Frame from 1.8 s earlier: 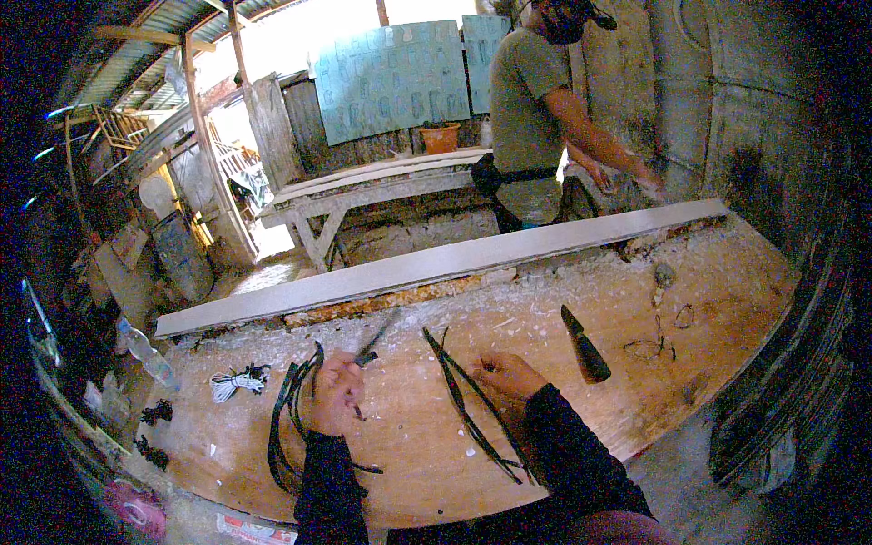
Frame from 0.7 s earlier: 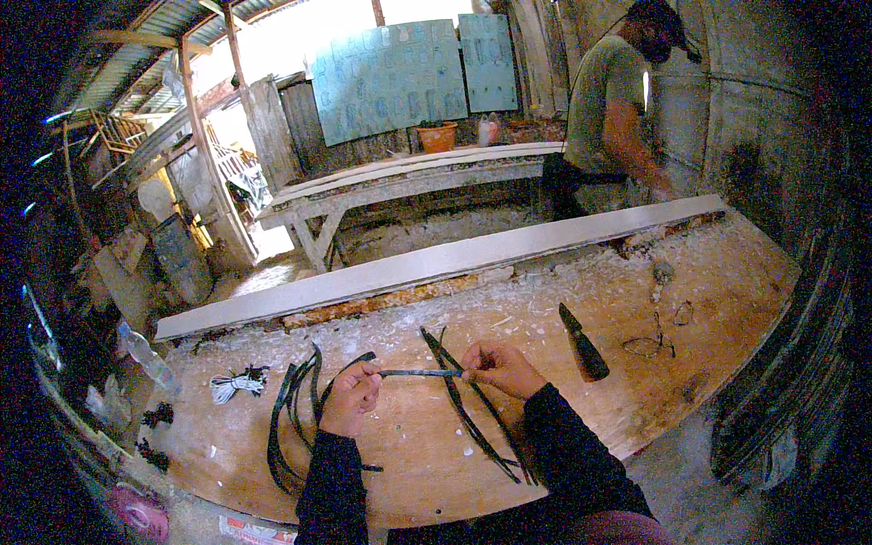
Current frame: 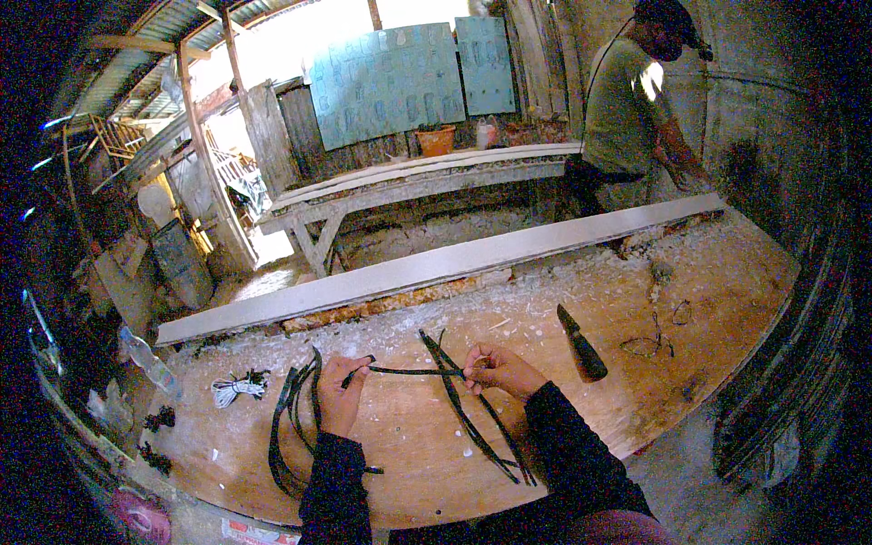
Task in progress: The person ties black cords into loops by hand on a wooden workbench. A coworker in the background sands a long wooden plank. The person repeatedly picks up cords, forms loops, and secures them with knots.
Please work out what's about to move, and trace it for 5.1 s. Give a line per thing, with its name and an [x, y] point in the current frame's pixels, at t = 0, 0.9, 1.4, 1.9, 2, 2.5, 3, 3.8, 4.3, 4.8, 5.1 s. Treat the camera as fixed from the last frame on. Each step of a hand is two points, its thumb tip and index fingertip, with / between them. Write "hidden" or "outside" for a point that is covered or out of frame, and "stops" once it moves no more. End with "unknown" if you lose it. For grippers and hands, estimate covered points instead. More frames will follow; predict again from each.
black flat cord: [414, 372] [412, 363] [414, 364] [409, 362] [410, 356] [451, 343] [465, 342] [390, 350] [396, 354] [437, 346] [398, 357]
left hand: [367, 371]/[367, 362] [365, 370]/[364, 362] [352, 374]/[355, 360] [334, 368]/[337, 353] [331, 369]/[335, 356] [372, 379]/[377, 370] [382, 387]/[383, 378] [425, 380]/[429, 379] stops
right hand: [468, 373]/[468, 369] [479, 350]/[473, 351] [472, 361]/[467, 356] [477, 359]/[478, 361] [486, 348]/[483, 353] [541, 309]/[535, 311] [554, 306]/[551, 305] [435, 379]/[432, 378] [438, 376]/[437, 378] [437, 378]/[438, 380] [435, 383]/[440, 383]

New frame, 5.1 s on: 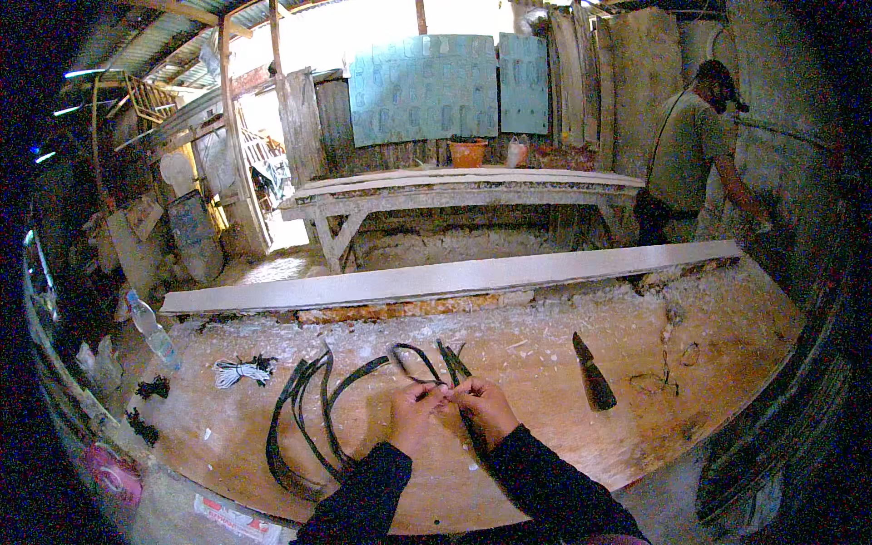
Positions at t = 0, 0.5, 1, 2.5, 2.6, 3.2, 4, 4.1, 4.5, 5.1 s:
black flat cord: [416, 364] [434, 357] [484, 396] [413, 360] [413, 360] [407, 360] [398, 363] [396, 359] [403, 359] [393, 352]
left hand: [444, 389]/[447, 389] [448, 394]/[448, 402] [475, 434]/[465, 441] [432, 392]/[439, 393] [433, 392]/[440, 392] [430, 386]/[438, 388] [431, 384]/[433, 389] [430, 384]/[432, 388] [434, 385]/[435, 390] [423, 382]/[425, 384]
right hand: [450, 394]/[455, 395] [463, 378]/[460, 378] [496, 355]/[495, 364] [448, 407]/[446, 397] [448, 406]/[447, 396] [448, 396]/[452, 392] [452, 393]/[450, 388] [450, 396]/[448, 390] [451, 396]/[449, 399] [447, 393]/[442, 395]

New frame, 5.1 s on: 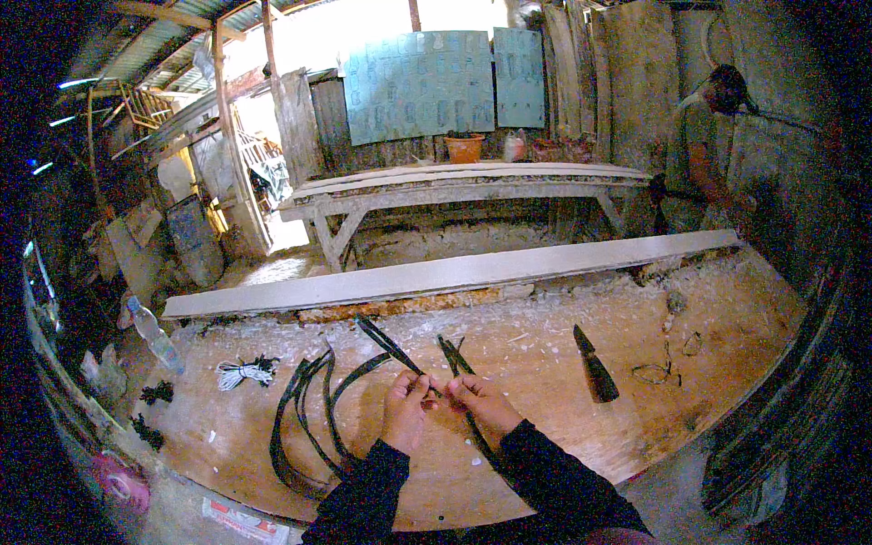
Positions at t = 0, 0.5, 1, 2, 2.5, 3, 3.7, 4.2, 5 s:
black flat cord: [394, 349] [415, 347] [419, 348] [414, 397] [397, 367] [427, 351] [452, 354] [474, 360] [456, 398]
left hand: [424, 377]/[427, 380] [431, 383]/[435, 385] [432, 382]/[436, 386] [450, 391]/[450, 388] [435, 384]/[434, 383] [439, 388]/[428, 386] [435, 392]/[431, 385] [437, 392]/[430, 375] [450, 400]/[439, 389]
right hand: [449, 388]/[444, 391] [456, 408]/[440, 395] [451, 406]/[439, 393] [465, 380]/[462, 379] [451, 395]/[451, 398] [451, 388]/[445, 395] [455, 405]/[449, 399] [457, 397]/[451, 390] [461, 382]/[460, 387]

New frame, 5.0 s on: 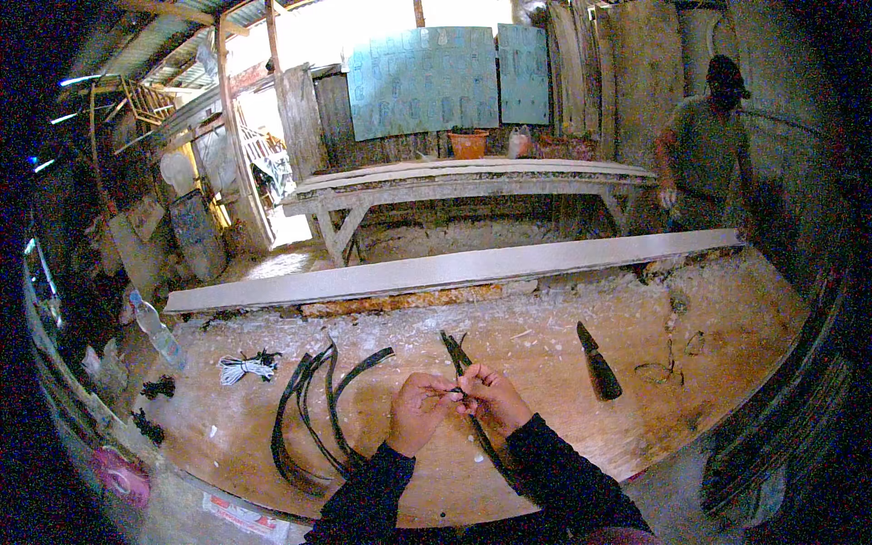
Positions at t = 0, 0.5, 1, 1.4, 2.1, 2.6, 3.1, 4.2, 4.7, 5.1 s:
black flat cord: [459, 394] [470, 372] [472, 387] [466, 382] [453, 392] [451, 381] [449, 385] [452, 394] [452, 406] [451, 413]
right hand: [465, 378]/[463, 383] [459, 385]/[458, 379] [457, 389]/[456, 389] [460, 391]/[462, 388] [459, 390]/[460, 391] [459, 381]/[452, 380] [459, 386]/[458, 385] [459, 391]/[458, 385] stops

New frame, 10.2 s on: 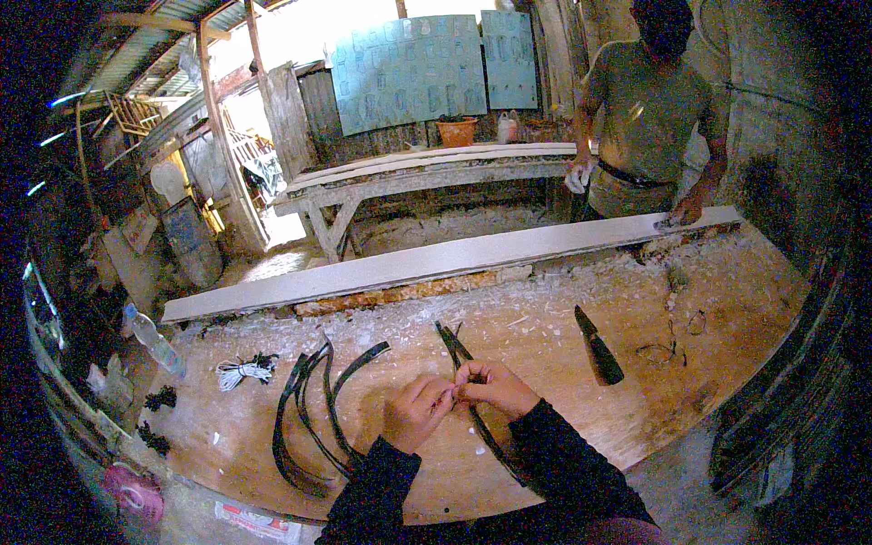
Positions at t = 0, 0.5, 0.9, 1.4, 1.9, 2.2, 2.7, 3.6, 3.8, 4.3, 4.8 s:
black flat cord: [456, 391] [455, 390] [448, 396] [451, 392] [446, 382] [443, 378] [445, 379] [450, 378] [454, 363] [438, 341] [441, 355]
left hand: [448, 391]/[447, 386] [448, 392]/[445, 385] [441, 384]/[440, 381] [443, 386]/[442, 383] [435, 382]/[432, 381] [435, 381]/[435, 370] [439, 382]/[438, 375] [439, 385]/[435, 381] [439, 381]/[435, 378] [444, 384]/[439, 373] [444, 381]/[439, 360]
right hand: [458, 392]/[461, 389] [456, 395]/[461, 392] [451, 391]/[455, 384] [452, 394]/[454, 386] [452, 391]/[455, 376] [456, 385]/[457, 377] [456, 385]/[455, 379] [464, 377]/[461, 368] [452, 381]/[454, 374] [457, 379]/[455, 369] [456, 378]/[452, 364]

